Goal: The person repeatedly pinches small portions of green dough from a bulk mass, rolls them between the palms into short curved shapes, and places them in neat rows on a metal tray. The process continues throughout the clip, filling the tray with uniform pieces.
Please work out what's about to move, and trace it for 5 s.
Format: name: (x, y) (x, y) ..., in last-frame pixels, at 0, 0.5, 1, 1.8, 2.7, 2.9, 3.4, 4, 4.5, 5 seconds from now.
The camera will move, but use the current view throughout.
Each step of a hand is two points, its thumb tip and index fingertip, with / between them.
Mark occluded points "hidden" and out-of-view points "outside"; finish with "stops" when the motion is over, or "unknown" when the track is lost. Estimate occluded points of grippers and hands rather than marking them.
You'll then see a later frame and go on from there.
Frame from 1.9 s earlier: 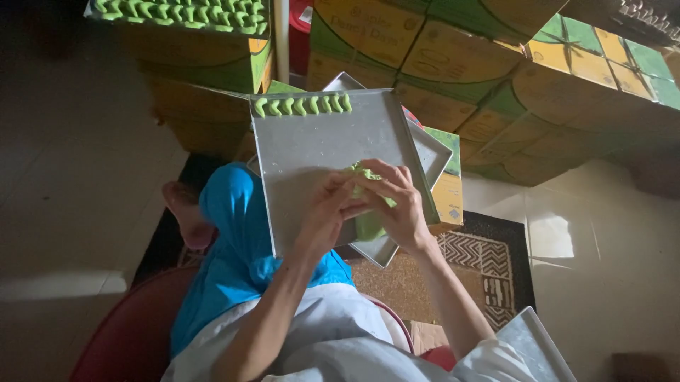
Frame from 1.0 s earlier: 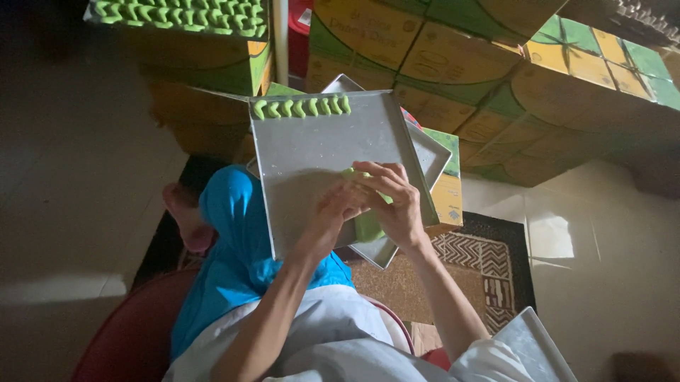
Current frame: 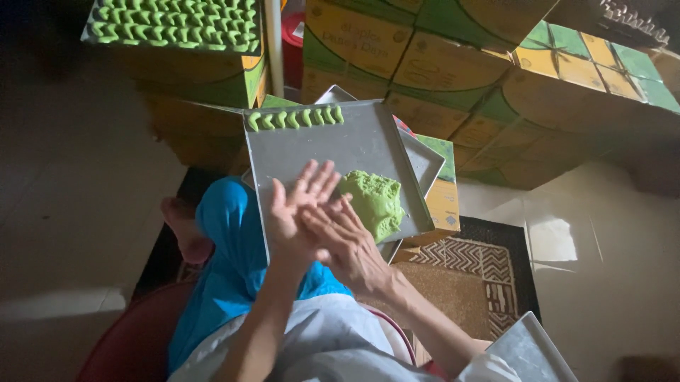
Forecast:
small green dough piece: hidden hidden hidden hidden hidden hidden (310, 228) (327, 206) (344, 190) (348, 191)
left hand: (273, 179)/(314, 159) (278, 175)/(313, 158) (283, 176)/(328, 158) (269, 171)/(310, 150) (288, 176)/(332, 160) (270, 173)/(307, 151) (290, 176)/(330, 159) (310, 180)/(338, 168) (339, 181)/(352, 181) (342, 184)/(351, 180)
right hand: (310, 262)/(302, 211) (309, 279)/(294, 218) (311, 267)/(299, 206) (320, 287)/(297, 227) (316, 272)/(293, 211) (325, 284)/(299, 227) (324, 251)/(303, 208) (334, 206)/(332, 194) (347, 198)/(350, 166) (350, 190)/(348, 173)

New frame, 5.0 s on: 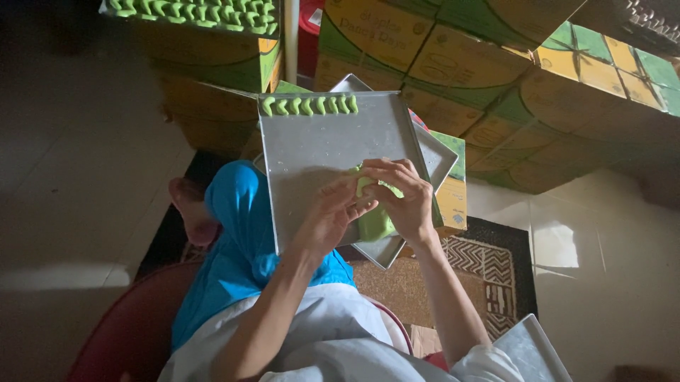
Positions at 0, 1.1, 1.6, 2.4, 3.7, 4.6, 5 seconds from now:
small green dough piece: (362, 188) (377, 117) (372, 118) (354, 109) stops
left hand: (356, 180)/(364, 177) (325, 184)/(331, 172) (321, 186)/(329, 177) (336, 189)/(343, 173) (357, 197)/(359, 182) (356, 191)/(369, 179) (352, 187)/(362, 182)
right hand: (363, 187)/(362, 169) (375, 116)/(377, 109) (374, 121)/(373, 112) (381, 180)/(378, 167) (393, 171)/(387, 164) (365, 184)/(363, 172) (356, 192)/(351, 175)

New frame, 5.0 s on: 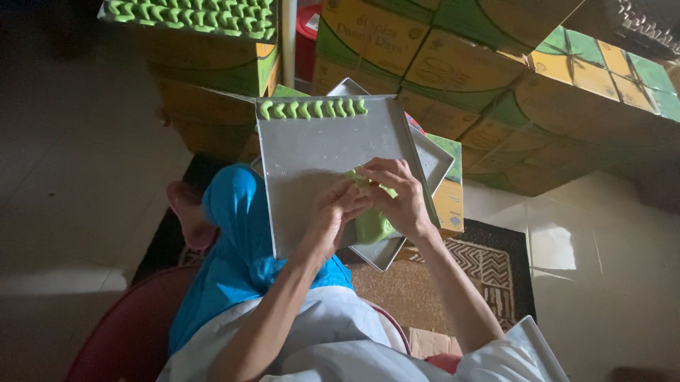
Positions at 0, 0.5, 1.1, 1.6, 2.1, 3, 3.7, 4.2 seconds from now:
small green dough piece: (362, 184) (352, 184) hidden hidden hidden hidden (322, 217) (350, 195)
left hand: (360, 183)/(369, 178) (344, 191)/(350, 186) (303, 171)/(337, 156) (287, 168)/(328, 152) (289, 166)/(327, 151) (285, 166)/(325, 149) (303, 168)/(341, 152) (346, 182)/(355, 176)
right hand: (364, 187)/(359, 171) (359, 191)/(355, 181) (321, 250)/(312, 195) (328, 281)/(308, 222) (324, 281)/(305, 221) (328, 278)/(307, 219) (328, 215)/(320, 201) (359, 190)/(356, 180)

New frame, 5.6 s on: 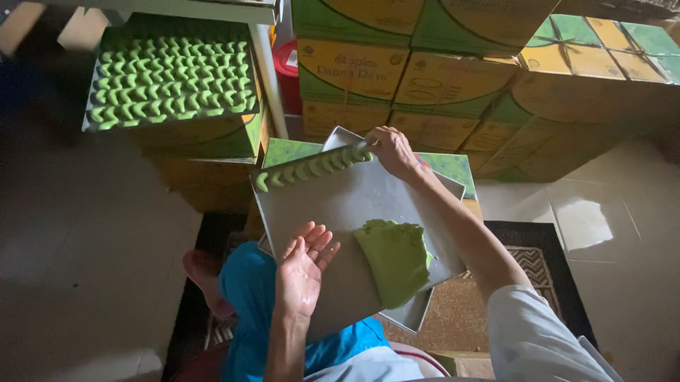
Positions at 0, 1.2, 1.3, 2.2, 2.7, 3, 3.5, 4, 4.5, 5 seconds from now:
small green dough piece: (368, 153) (348, 169) stops
small green dough piece: hidden hidden hidden (359, 221) hidden hidden hidden (356, 230) (342, 252) (340, 247)
left hand: (300, 239)/(312, 225) (307, 242)/(317, 228) (317, 242)/(326, 226) (341, 249)/(342, 229) (348, 254)/(345, 231) (346, 253)/(344, 229) (341, 254)/(341, 231) (340, 252)/(346, 229) (331, 248)/(340, 235) (331, 247)/(335, 232)
right hand: (365, 148)/(366, 145) (376, 197)/(377, 185) (376, 221)/(370, 208) (357, 232)/(352, 214) (360, 216)/(356, 206) (358, 221)/(353, 211) (367, 206)/(364, 193) (361, 238)/(355, 206) (340, 269)/(333, 245) (354, 247)/(346, 237)

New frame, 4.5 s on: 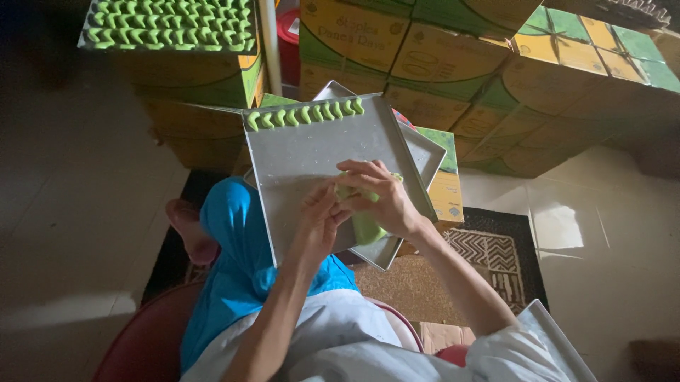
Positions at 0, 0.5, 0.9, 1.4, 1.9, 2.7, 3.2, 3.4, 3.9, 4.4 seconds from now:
small green dough piece: (344, 191) (343, 185) (343, 190) (350, 196) (350, 204) (335, 195) hidden hidden hidden hidden
left hand: (334, 189)/(343, 178) (334, 185)/(339, 174) (330, 186)/(342, 189) (347, 192)/(357, 195) (354, 199)/(365, 191) (327, 186)/(341, 186) (303, 181)/(329, 163) (282, 178)/(309, 158) (299, 180)/(337, 165) (263, 178)/(299, 155)
right hand: (342, 204)/(337, 181) (357, 183)/(350, 174) (371, 188)/(365, 176) (349, 208)/(346, 187) (351, 201)/(348, 194) (363, 189)/(362, 172) (323, 217)/(319, 201) (307, 263)/(298, 216) (319, 265)/(305, 205) (331, 282)/(309, 223)

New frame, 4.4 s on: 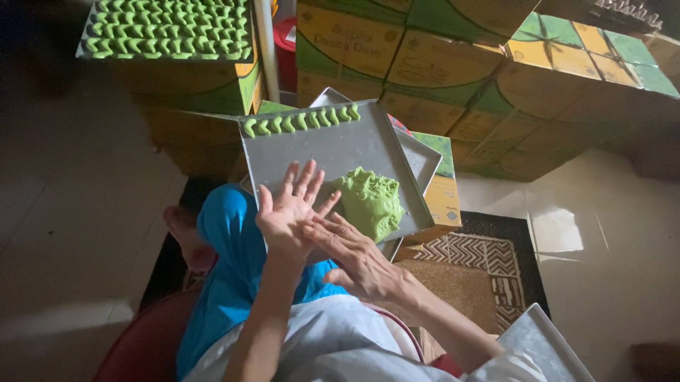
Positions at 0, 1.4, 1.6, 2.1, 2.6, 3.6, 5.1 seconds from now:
small green dough piece: hidden (310, 230) (306, 230) (305, 228) (303, 226) (307, 227) (337, 191)
left hand: (259, 183)/(295, 160) (283, 180)/(329, 162) (269, 177)/(306, 155) (284, 179)/(326, 160) (261, 178)/(301, 155) (276, 180)/(312, 161) (330, 188)/(337, 184)
right hand: (326, 285)/(305, 227) (322, 261)/(299, 212) (331, 267)/(308, 222) (323, 271)/(298, 224) (327, 272)/(301, 230) (323, 272)/(301, 225) (342, 191)/(339, 179)

